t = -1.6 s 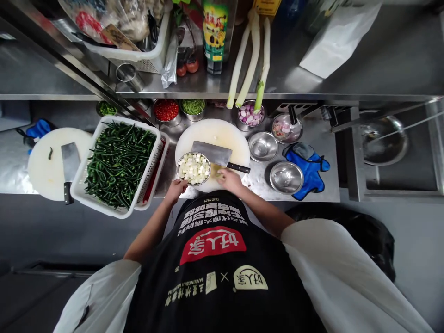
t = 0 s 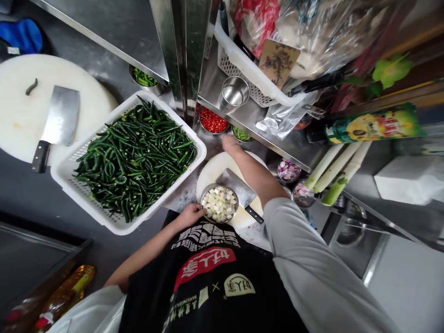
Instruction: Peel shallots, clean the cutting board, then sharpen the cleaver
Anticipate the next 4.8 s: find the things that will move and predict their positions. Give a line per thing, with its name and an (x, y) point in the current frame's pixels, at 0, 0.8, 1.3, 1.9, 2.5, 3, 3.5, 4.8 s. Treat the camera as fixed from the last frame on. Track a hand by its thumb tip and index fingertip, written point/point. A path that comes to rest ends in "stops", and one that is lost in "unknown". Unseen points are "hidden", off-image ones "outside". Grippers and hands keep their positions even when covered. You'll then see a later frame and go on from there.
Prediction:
steel bowl of chopped white leek: (219, 203) (218, 204) (214, 206) (207, 209) (54, 82) (87, 46) hidden (192, 118)

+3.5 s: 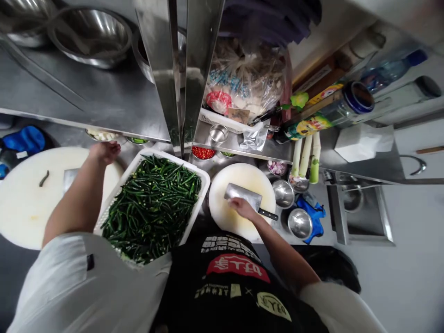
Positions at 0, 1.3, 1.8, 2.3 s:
empty steel bowl: (300, 223) (297, 219) (289, 218) (278, 205)
empty steel bowl: (282, 193) (282, 193) (279, 191) (277, 208)
right hand: (228, 204)/(230, 207) (302, 237)/(302, 240) (299, 229)/(300, 234) (293, 218)/(298, 221)

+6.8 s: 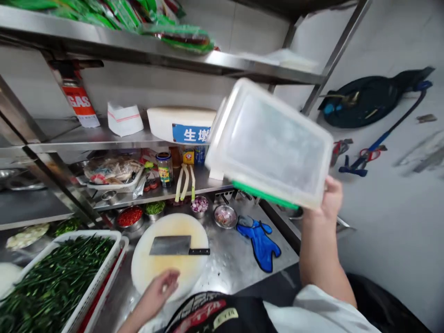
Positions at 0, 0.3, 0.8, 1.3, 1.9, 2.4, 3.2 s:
clear plastic container with green latches: (267, 150) (200, 228) (177, 253) (180, 248) (187, 250) (207, 235) (250, 228)
translucent plastic container lid: (272, 143) (201, 221) (177, 245) (179, 241) (171, 228) (139, 256) (228, 246)
left hand: (184, 275)/(179, 277) (167, 251)/(165, 247) (187, 283)/(186, 264) (187, 279)/(181, 259) (163, 248)/(160, 242) (92, 291)/(102, 294) (208, 241)/(206, 240)
right hand: (319, 179)/(319, 169) (239, 228)/(239, 225) (194, 264)/(205, 261) (196, 261)/(205, 256) (207, 258)/(211, 251) (244, 245)/(238, 235) (279, 240)/(279, 243)

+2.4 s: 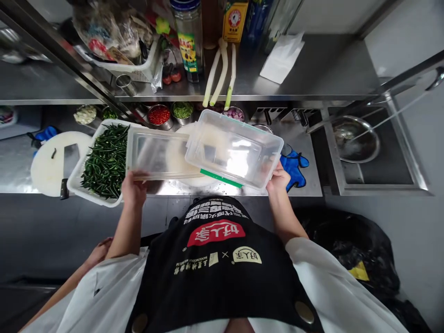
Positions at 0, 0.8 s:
clear plastic container with green latches: (234, 151) (288, 155)
translucent plastic container lid: (164, 154) (254, 165)
left hand: (131, 168)/(141, 172) (233, 156)/(231, 155)
right hand: (274, 171)/(272, 160) (322, 177)/(317, 178)

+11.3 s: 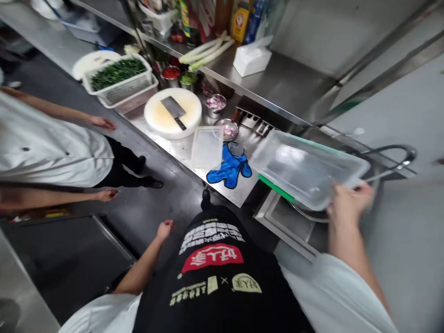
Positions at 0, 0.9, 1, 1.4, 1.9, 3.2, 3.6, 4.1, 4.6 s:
clear plastic container with green latches: (309, 172) (167, 133) (166, 130) (188, 125) (187, 117) (183, 114) (177, 109) (171, 109) (176, 109)
blue cloth with gray patch: (236, 154) (236, 150) (237, 146) (217, 103) (187, 122) (176, 119) (197, 120) (192, 120) (178, 112)
left hand: (178, 221)/(174, 225) (144, 142)/(143, 141) (146, 139)/(145, 137) (166, 133)/(168, 131) (168, 134)/(167, 130) (159, 127)/(159, 126) (153, 122)/(151, 120) (149, 123)/(149, 121) (152, 124)/(152, 122)
right hand: (333, 178)/(356, 180) (236, 154)/(239, 151) (245, 141)/(247, 138) (220, 92)/(223, 87) (171, 136)/(170, 123) (170, 122)/(172, 108) (196, 124)/(202, 113) (189, 123)/(193, 112) (177, 108)/(184, 97)

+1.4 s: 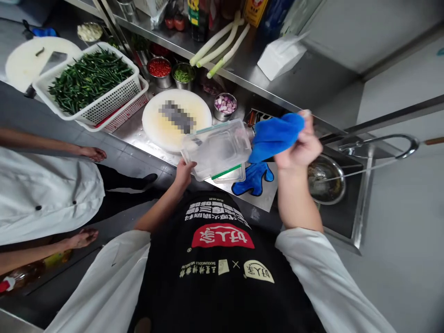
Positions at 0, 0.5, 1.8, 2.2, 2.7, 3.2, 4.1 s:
clear plastic container with green latches: (218, 150) (221, 144) (220, 144) (214, 140) (205, 141) (212, 140) (211, 141)
blue cloth with gray patch: (276, 136) (210, 142) (198, 142) (219, 136) (213, 138) (199, 133) (189, 145)
left hand: (195, 164)/(194, 159) (200, 166)/(197, 162) (192, 164)/(190, 160) (185, 161)/(181, 157) (183, 163)/(179, 159) (187, 165)/(184, 160) (186, 160)/(181, 158)
right hand: (288, 129)/(284, 117) (197, 164)/(192, 147) (194, 148)/(193, 130) (221, 143)/(224, 129) (214, 144)/(215, 129) (200, 130)/(205, 115) (187, 156)/(183, 143)

